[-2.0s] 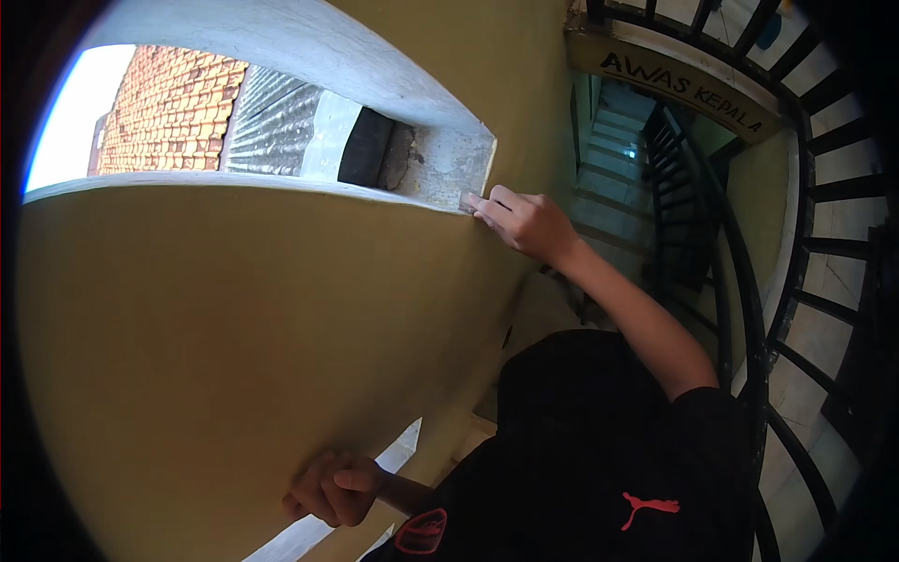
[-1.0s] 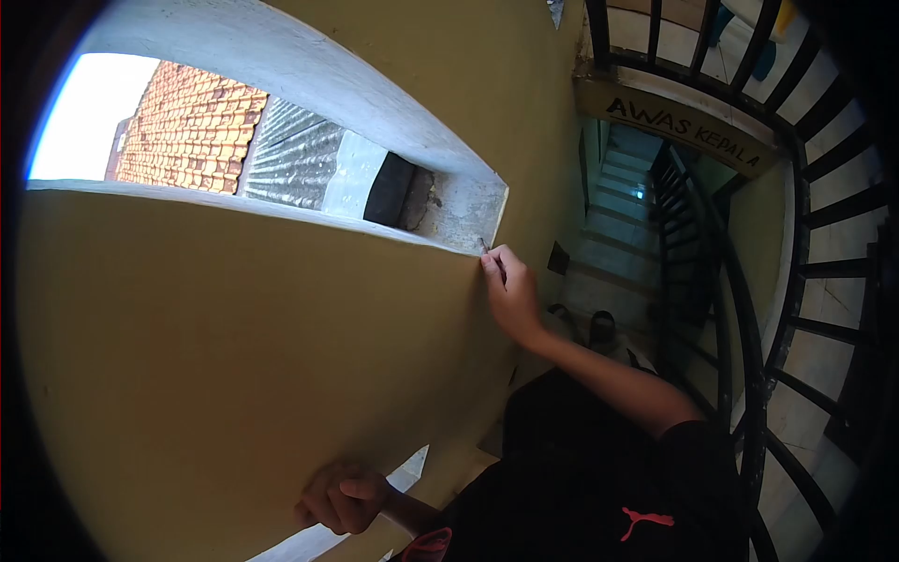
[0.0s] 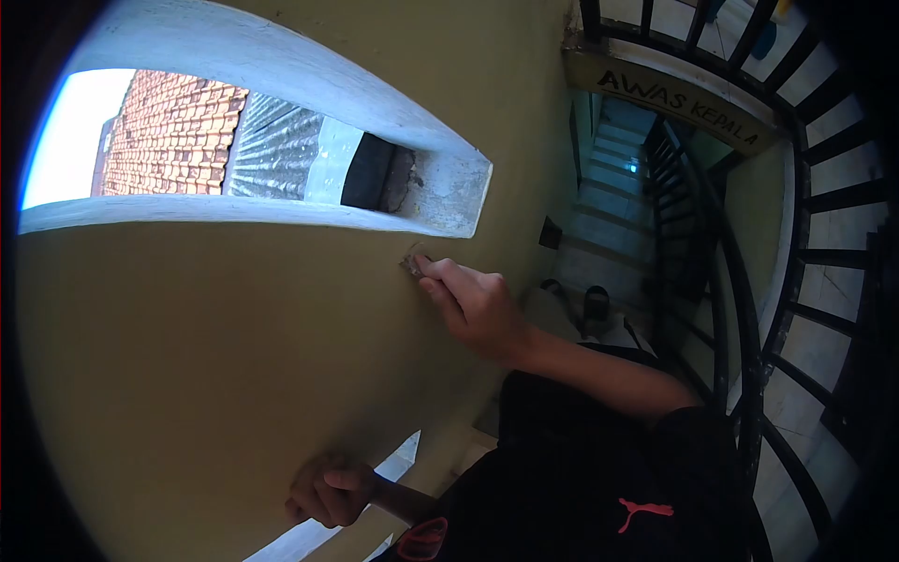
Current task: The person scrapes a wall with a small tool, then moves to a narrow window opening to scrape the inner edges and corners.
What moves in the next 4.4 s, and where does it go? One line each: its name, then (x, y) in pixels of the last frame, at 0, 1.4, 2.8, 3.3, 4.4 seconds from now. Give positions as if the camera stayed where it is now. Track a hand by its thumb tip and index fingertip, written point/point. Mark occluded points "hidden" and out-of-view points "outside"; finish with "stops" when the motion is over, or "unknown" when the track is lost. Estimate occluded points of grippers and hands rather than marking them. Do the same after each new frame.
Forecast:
small grey-brown scraping tool: (420, 268) (222, 227) (646, 317) (542, 211) (482, 215)
left hand: (318, 475)/(335, 463) (332, 450)/(340, 447) (525, 297)/(528, 286) (567, 276)/(567, 269) (553, 306)/(553, 302)
right hand: (426, 284)/(423, 265) (240, 247)/(256, 235) (644, 311)/(647, 318) (535, 218)/(524, 197) (501, 212)/(478, 195)

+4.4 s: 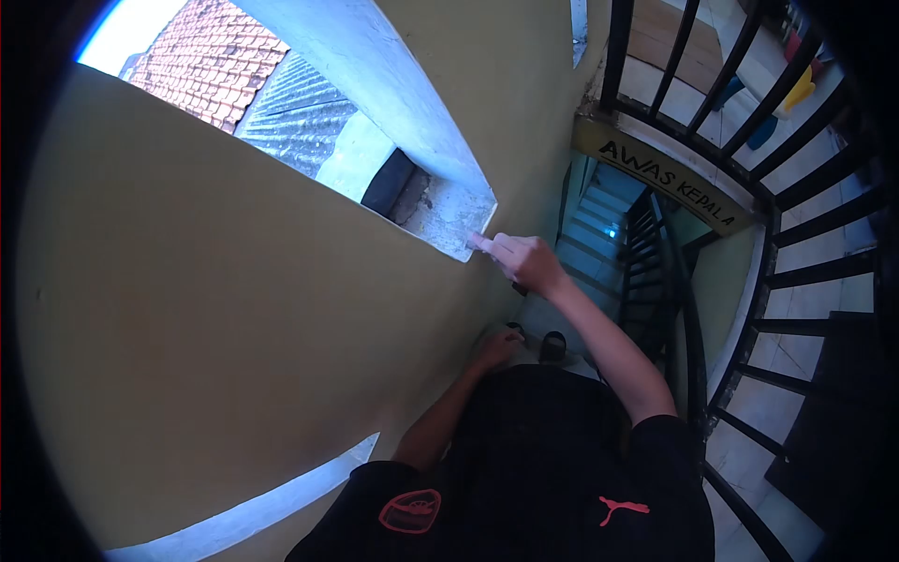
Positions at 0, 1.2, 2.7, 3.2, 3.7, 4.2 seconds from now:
small grey-brown scraping tool: (480, 244) (491, 223) (476, 250) (460, 203) stops
left hand: (518, 342)/(518, 338) (353, 414)/(339, 393) (305, 449)/(301, 443) (251, 484)/(231, 482) stops
right hand: (497, 245)/(481, 227) (495, 236)/(488, 222) (468, 254)/(463, 254) (434, 206)/(429, 207) (444, 212)/(436, 217) (444, 208)/(432, 209)

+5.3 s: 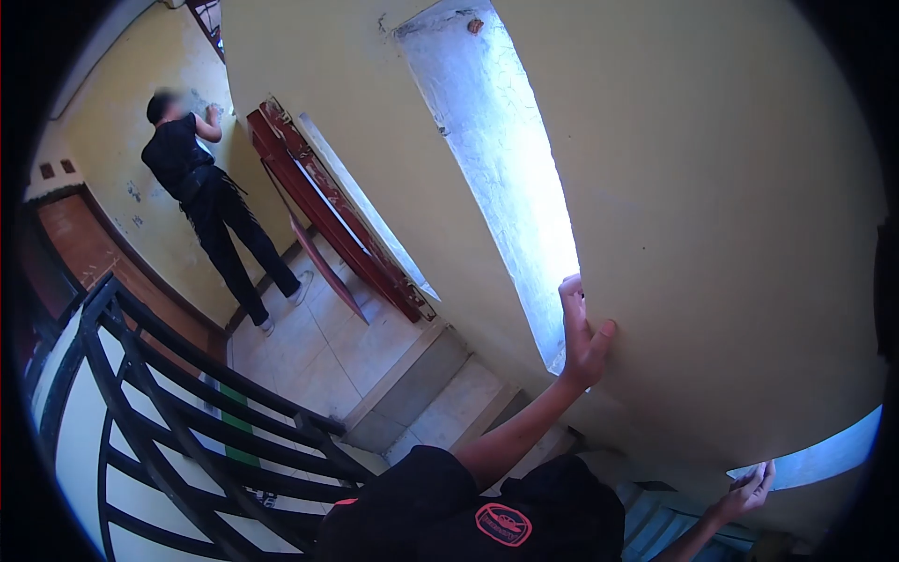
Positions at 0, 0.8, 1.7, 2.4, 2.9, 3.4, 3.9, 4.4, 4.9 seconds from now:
small grey-brown scraping tool: (763, 472) (752, 478) (737, 480) (757, 478) (784, 470) (723, 488) (722, 489) (751, 479) (812, 459)
left hand: (613, 320)/(593, 275) (609, 319)/(584, 273) (639, 333)/(612, 312) (635, 333)/(612, 312) (609, 315)/(579, 291) (622, 320)/(583, 292) (625, 322)/(592, 301) (629, 328)/(608, 310) (636, 339)/(608, 312)
right hand: (765, 468)/(769, 456) (757, 470)/(760, 458) (729, 489)/(732, 488) (757, 476)/(747, 476) (781, 471)/(778, 468) (720, 487)/(721, 489) (724, 484)/(725, 487) (756, 472)/(749, 471) (813, 452)/(818, 445)

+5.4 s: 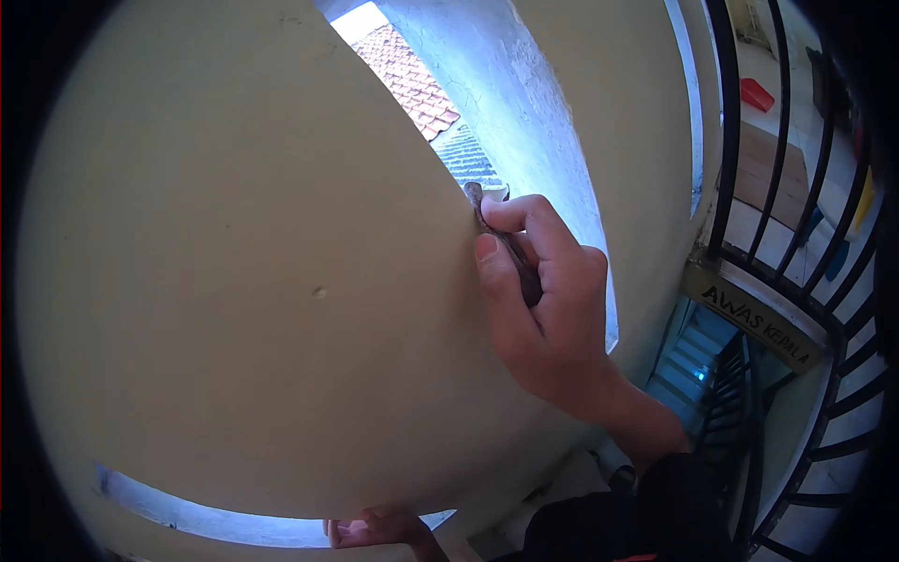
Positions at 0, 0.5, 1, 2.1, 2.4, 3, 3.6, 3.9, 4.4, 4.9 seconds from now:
small grey-brown scraping tool: (506, 242) (456, 170) (494, 199) (377, 12) (336, 8) outside (412, 43) outside outside (312, 2)
left hand: (354, 510)/(338, 509) (353, 500)/(343, 499) (352, 497)/(337, 501) (351, 500)/(329, 514) (347, 497)/(323, 513) (349, 489)/(324, 505) (360, 496)/(338, 504) (363, 496)/(340, 521) (349, 503)/(333, 513) (351, 515)/(336, 517)
right hand: (488, 245)/(487, 227) (439, 172)/(443, 160) (490, 213)/(484, 197) outside/(357, 0) outside (280, 12)/(311, 19) (386, 42)/(369, 24) outside/(316, 10) outside outside/(296, 45)

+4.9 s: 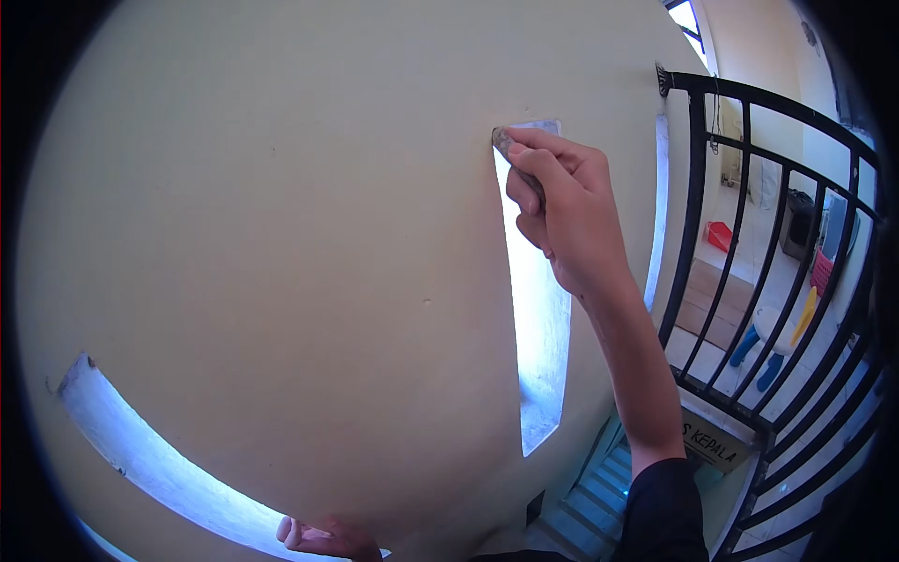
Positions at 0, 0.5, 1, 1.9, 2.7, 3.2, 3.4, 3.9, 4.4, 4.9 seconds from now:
small grey-brown scraping tool: (518, 164) (528, 206) (535, 171) (509, 160) (508, 186) (497, 147) (509, 166) (533, 419) (522, 289) (531, 368)
right hand: (520, 152)/(500, 177) (530, 209)/(512, 182) (540, 148)/(508, 132) (509, 170)/(499, 158) (517, 181)/(519, 206) (511, 153)/(506, 183) (499, 165)/(499, 168) (528, 417)/(523, 398) (523, 295)/(505, 277) (524, 366)/(517, 352)

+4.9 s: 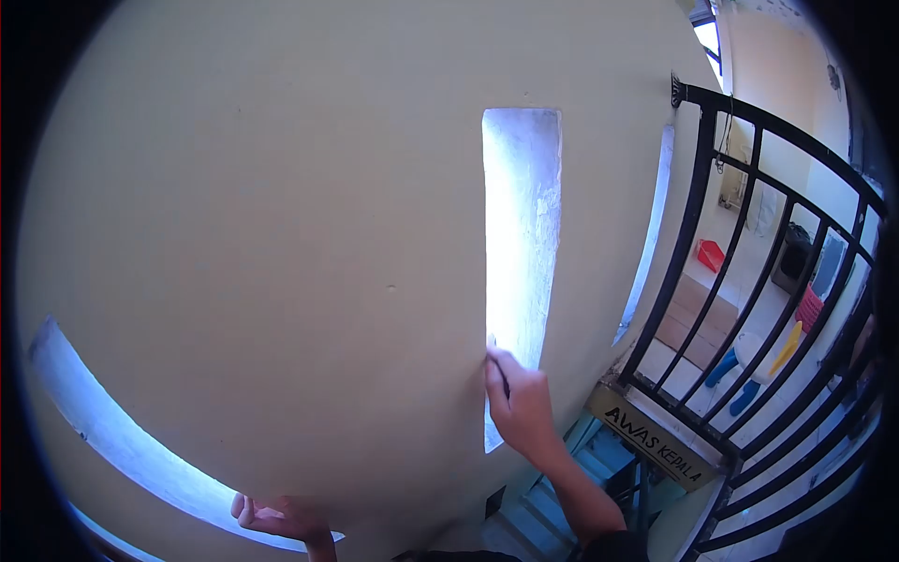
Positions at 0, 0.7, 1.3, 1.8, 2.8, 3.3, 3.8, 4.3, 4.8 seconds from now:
small grey-brown scraping tool: (500, 368) (525, 483) (523, 494) (530, 492) (585, 244) (536, 167) (524, 134) (531, 135) (532, 115)
left hand: (273, 491)/(250, 492) (273, 491)/(246, 485) (317, 506)/(292, 490) (571, 445)/(577, 432) (543, 385)/(548, 381) (545, 384)/(547, 383) (485, 474)/(489, 474) (447, 476)/(452, 477) (452, 471)/(453, 474)
right hand: (492, 365)/(487, 349) (519, 486)/(521, 478) (516, 495)/(520, 491) (527, 494)/(528, 489) (593, 229)/(579, 231) (535, 148)/(522, 161) (528, 116)/(514, 151) (520, 144)/(544, 144) (534, 124)/(554, 123)

